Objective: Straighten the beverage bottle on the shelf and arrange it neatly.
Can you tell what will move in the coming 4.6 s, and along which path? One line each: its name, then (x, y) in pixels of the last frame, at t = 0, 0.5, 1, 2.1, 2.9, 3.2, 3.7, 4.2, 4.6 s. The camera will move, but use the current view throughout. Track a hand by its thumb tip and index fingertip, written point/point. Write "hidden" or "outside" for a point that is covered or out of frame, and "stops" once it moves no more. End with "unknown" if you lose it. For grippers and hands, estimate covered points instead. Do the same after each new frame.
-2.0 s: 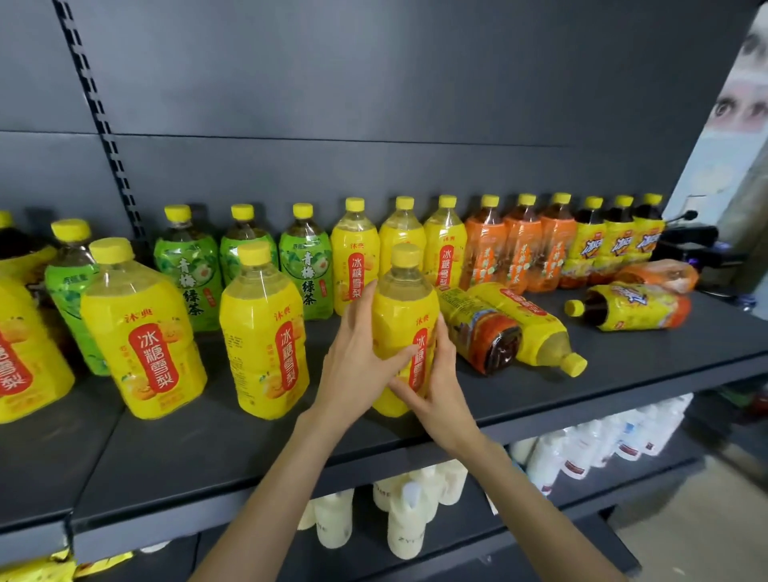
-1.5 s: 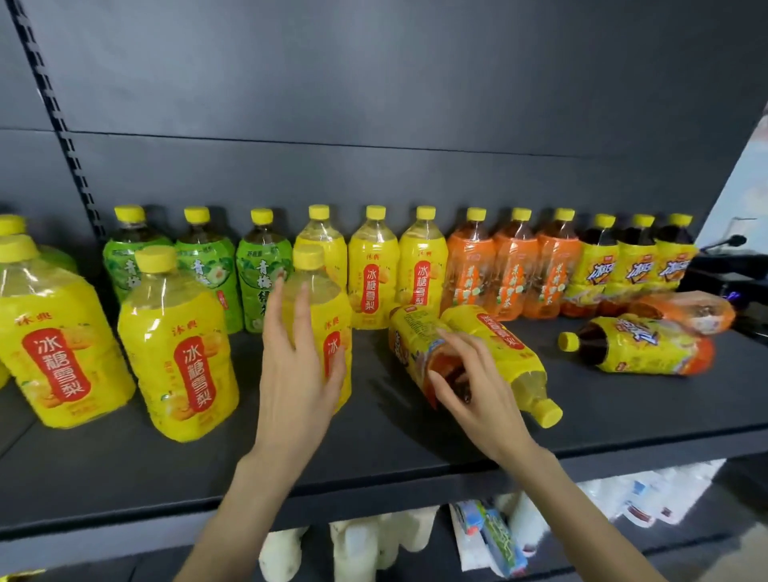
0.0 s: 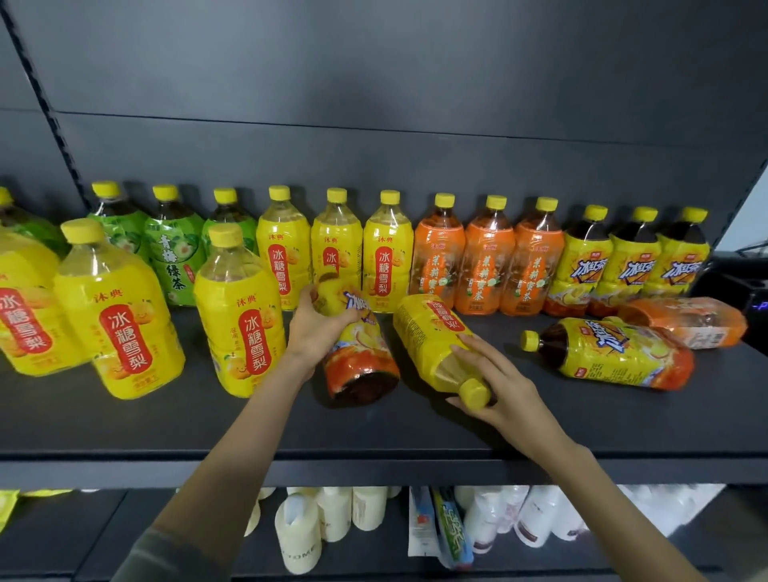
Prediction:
iced tea bottle with yellow label: (353, 342) (351, 306) (341, 309) stops
yellow pear drink bottle: (439, 344) (434, 328) (425, 290) (422, 277) stops
iced tea bottle with yellow label: (612, 353) (612, 353) (612, 353) (612, 353) (612, 353) (612, 353) (609, 351) (602, 340) (593, 295)
orange jasmine tea bottle: (684, 322) (684, 322) (684, 322) (684, 322) (684, 322) (684, 322) (672, 320) (666, 322) (659, 324)
left hand: (361, 309)/(315, 283) (373, 326)/(339, 261) (367, 331)/(326, 266) (328, 338)/(303, 279) (471, 399)/(454, 377) (529, 377)/(504, 350) (547, 330)/(517, 333) (541, 302)/(531, 308) (583, 237)/(559, 218)
right hand: (451, 400)/(450, 346) (442, 356)/(444, 302) (416, 265)/(435, 268) (475, 293)/(489, 278) (707, 405)/(708, 383) (724, 372)/(718, 343) (673, 327)/(664, 289) (655, 347)/(624, 293) (655, 349)/(622, 294)

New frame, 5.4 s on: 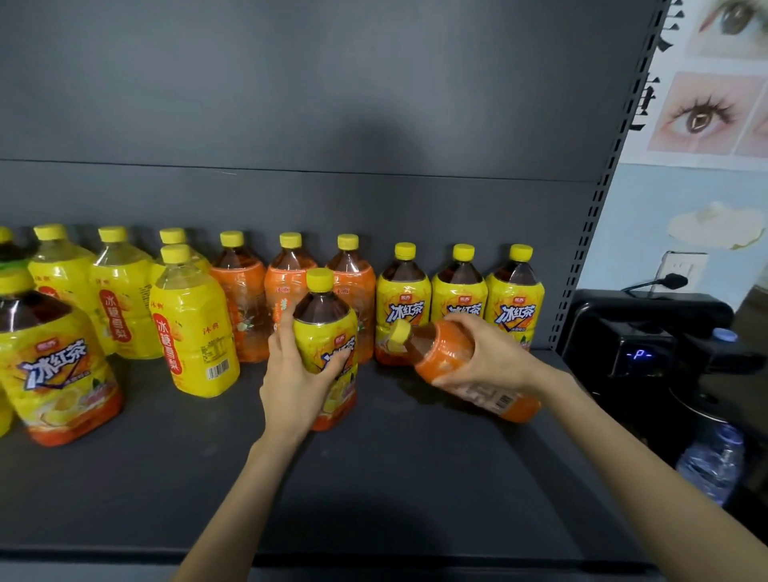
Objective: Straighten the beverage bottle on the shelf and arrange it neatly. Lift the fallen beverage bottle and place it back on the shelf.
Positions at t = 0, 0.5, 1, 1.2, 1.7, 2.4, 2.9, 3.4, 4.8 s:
orange jasmine tea bottle: (468, 370) (480, 342) stops
left hand: (349, 348)/(288, 302) (346, 347)/(286, 303) (346, 361)/(284, 308) (314, 412)/(284, 357) (101, 577)/(94, 542) outside outside outside outside
right hand: (433, 382)/(440, 314) (464, 334)/(499, 297) (470, 359)/(508, 314) (473, 382)/(505, 329) (442, 476)/(441, 432) outside outside outside outside

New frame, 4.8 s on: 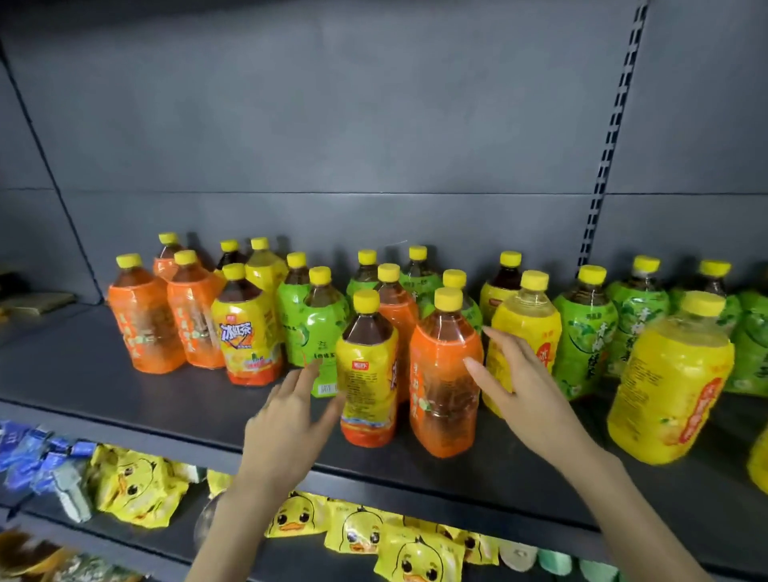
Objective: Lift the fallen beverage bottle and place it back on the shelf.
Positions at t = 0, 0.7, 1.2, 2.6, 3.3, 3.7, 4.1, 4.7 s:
iced tea bottle with yellow label: (367, 371) (359, 370) (394, 410) outside outside outside outside outside
orange jasmine tea bottle: (445, 376) (447, 389) (547, 476) outside outside outside outside outside
left hand: (344, 387)/(320, 349) (384, 394)/(333, 348) (419, 435)/(374, 364) outside outside outside outside outside
right hand: (467, 361)/(480, 318) (406, 387)/(477, 344) (502, 462)/(605, 422) outside outside outside outside outside

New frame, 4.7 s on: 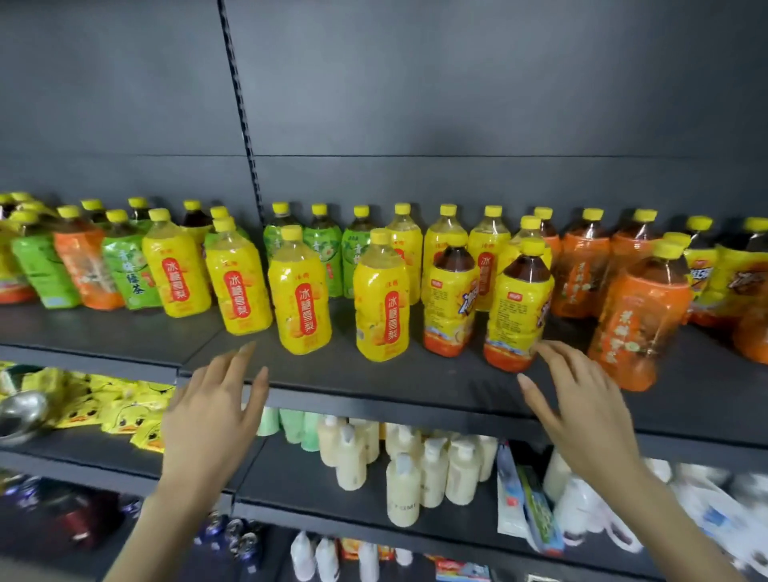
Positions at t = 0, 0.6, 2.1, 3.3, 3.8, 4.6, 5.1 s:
left hand: (266, 374)/(249, 358) (78, 394)/(71, 381) outside outside outside outside outside
right hand: (526, 376)/(535, 348) (309, 375)/(333, 350) outside outside outside outside outside

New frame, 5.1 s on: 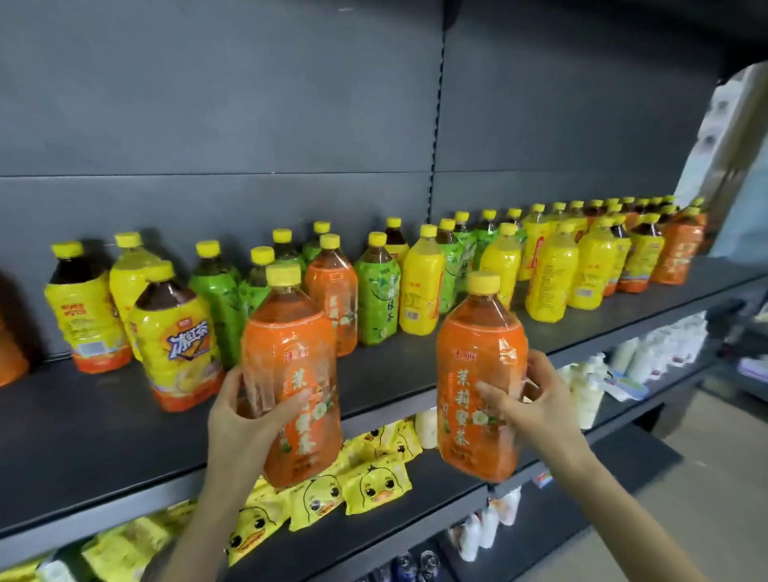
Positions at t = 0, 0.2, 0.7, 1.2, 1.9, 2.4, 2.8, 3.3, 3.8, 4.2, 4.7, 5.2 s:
orange jasmine tea bottle: (292, 378) (379, 352) (519, 298) (612, 280) (718, 280) (718, 256) (736, 251) (757, 242) (703, 235) (695, 236) stops
orange jasmine tea bottle: (481, 379) (552, 373) (622, 324) (691, 306) outside outside outside outside (739, 236) (733, 236) (740, 235) (740, 235)
left hand: (307, 406)/(277, 362) (393, 379)/(357, 337) (526, 319)/(491, 290) (622, 297)/(580, 274) (731, 293)/(676, 276) (729, 266)/(685, 252) (745, 264)/(706, 250) outside/(723, 241) (720, 241)/(673, 236) (701, 254)/(677, 242) (742, 271)/(722, 265) (764, 299)/(743, 294)
right hand: (479, 396)/(496, 356) (553, 384)/(562, 351) (623, 326)/(632, 313) (693, 304)/(698, 296) outside outside outside outside (741, 240)/(739, 229) (736, 248)/(729, 232) outside/(761, 241) (764, 275)/(743, 268)

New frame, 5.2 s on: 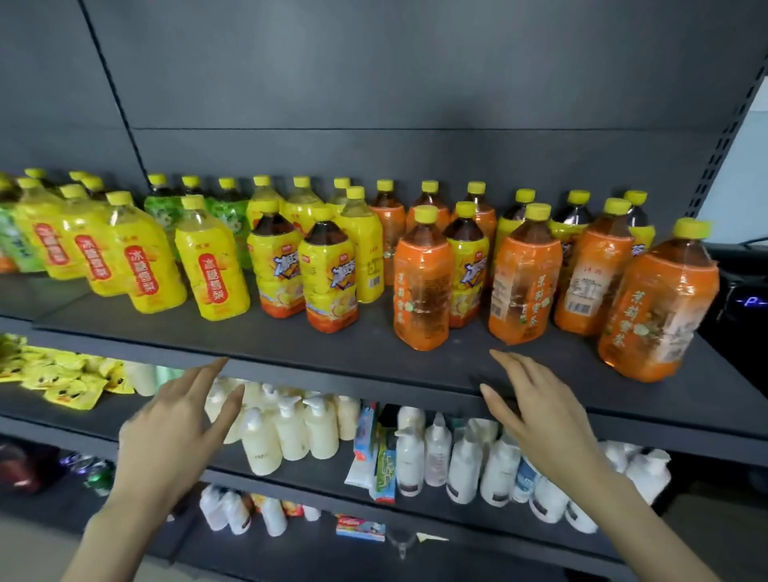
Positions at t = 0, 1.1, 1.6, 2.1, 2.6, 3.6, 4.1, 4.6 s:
left hand: (238, 392)/(224, 364) outside outside outside outside outside outside outside
right hand: (483, 385)/(494, 358) (95, 355)/(148, 330) (23, 309)/(69, 299) outside outside outside outside outside

